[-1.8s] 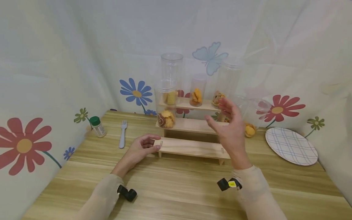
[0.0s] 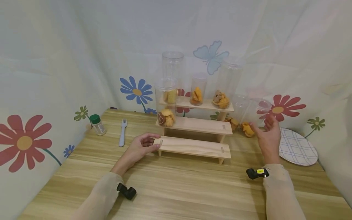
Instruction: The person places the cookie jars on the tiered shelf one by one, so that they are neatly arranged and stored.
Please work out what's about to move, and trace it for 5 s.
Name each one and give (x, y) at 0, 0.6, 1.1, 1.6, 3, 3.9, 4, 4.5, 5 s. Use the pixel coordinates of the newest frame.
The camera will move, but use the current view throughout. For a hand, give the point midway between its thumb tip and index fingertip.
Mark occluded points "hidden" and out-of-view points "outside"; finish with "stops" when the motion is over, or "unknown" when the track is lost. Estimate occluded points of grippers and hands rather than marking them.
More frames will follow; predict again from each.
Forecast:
clear jar with yellow cookies: (255, 117) (255, 117) (255, 117) (257, 117) (268, 96) (209, 100) (204, 101) (194, 104) (195, 105)
right hand: (255, 117) (251, 120) (249, 119) (250, 119) (259, 99) (203, 106) (199, 107) (190, 109) (191, 110)

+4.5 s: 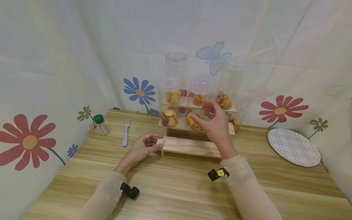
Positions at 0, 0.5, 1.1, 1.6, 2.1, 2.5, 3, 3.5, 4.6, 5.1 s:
right hand: (193, 109) (194, 110) (194, 112) (196, 111) (214, 107) (233, 101) (248, 100) (243, 106) (233, 113) (234, 114)

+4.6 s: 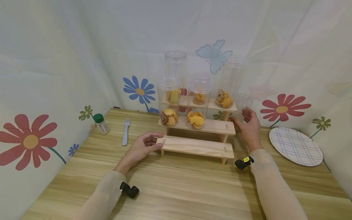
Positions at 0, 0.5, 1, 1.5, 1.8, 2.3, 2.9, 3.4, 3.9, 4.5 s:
clear jar with yellow and brown cookies: (241, 112) (241, 113) (245, 111) (251, 107) (254, 102) (242, 103) (227, 107) stops
right hand: (234, 112) (235, 113) (240, 111) (247, 105) (249, 102) (236, 103) (222, 107) (222, 108) (221, 109) (222, 113)

